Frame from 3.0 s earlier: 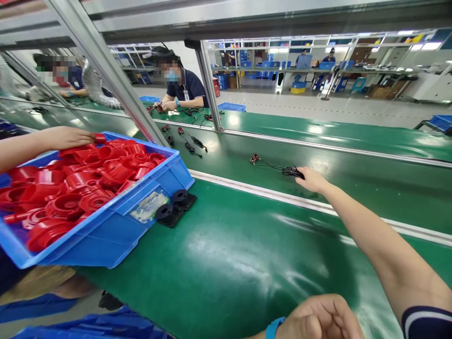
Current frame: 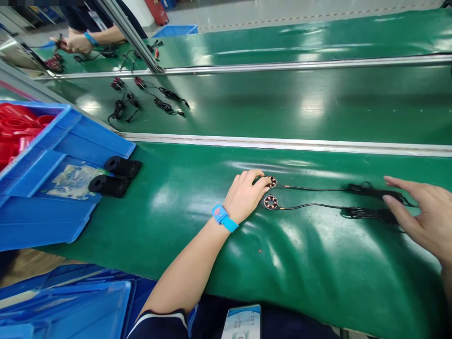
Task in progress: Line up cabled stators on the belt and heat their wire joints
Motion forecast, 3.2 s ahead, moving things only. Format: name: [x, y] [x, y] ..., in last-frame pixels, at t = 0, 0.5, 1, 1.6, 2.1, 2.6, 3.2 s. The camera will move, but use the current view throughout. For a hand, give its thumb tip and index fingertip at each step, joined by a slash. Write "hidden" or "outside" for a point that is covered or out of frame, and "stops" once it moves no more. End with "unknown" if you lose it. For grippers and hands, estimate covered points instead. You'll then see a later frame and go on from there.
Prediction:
left hand: [267, 188]/[269, 184] [267, 209]/[264, 207] [269, 212]/[266, 207] [268, 209]/[269, 199] [272, 212]/[273, 201] [267, 192]/[268, 182] [268, 191]/[266, 182]
right hand: [393, 203]/[389, 186] [383, 229]/[379, 219] [390, 222]/[380, 214] [279, 212]/[279, 208] [284, 203]/[284, 207] [295, 189]/[287, 179] [277, 189]/[275, 190]

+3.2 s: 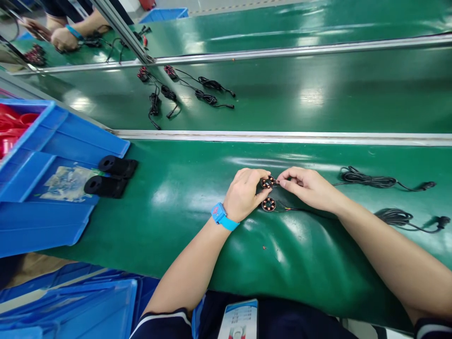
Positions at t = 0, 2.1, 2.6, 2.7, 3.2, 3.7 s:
pair of red stators with black cables: [171, 73] [171, 73] [171, 73] [116, 7] outside [267, 50]
left hand: [270, 187]/[269, 178] [291, 250]/[277, 238] [287, 250]/[285, 245] [290, 248]/[287, 240] [290, 251]/[284, 247] [286, 165]/[284, 153]
right hand: [280, 184]/[277, 185] [350, 189]/[350, 176] [259, 107]/[259, 86] [257, 102]/[258, 87] [268, 95]/[270, 87] [354, 148]/[361, 143]

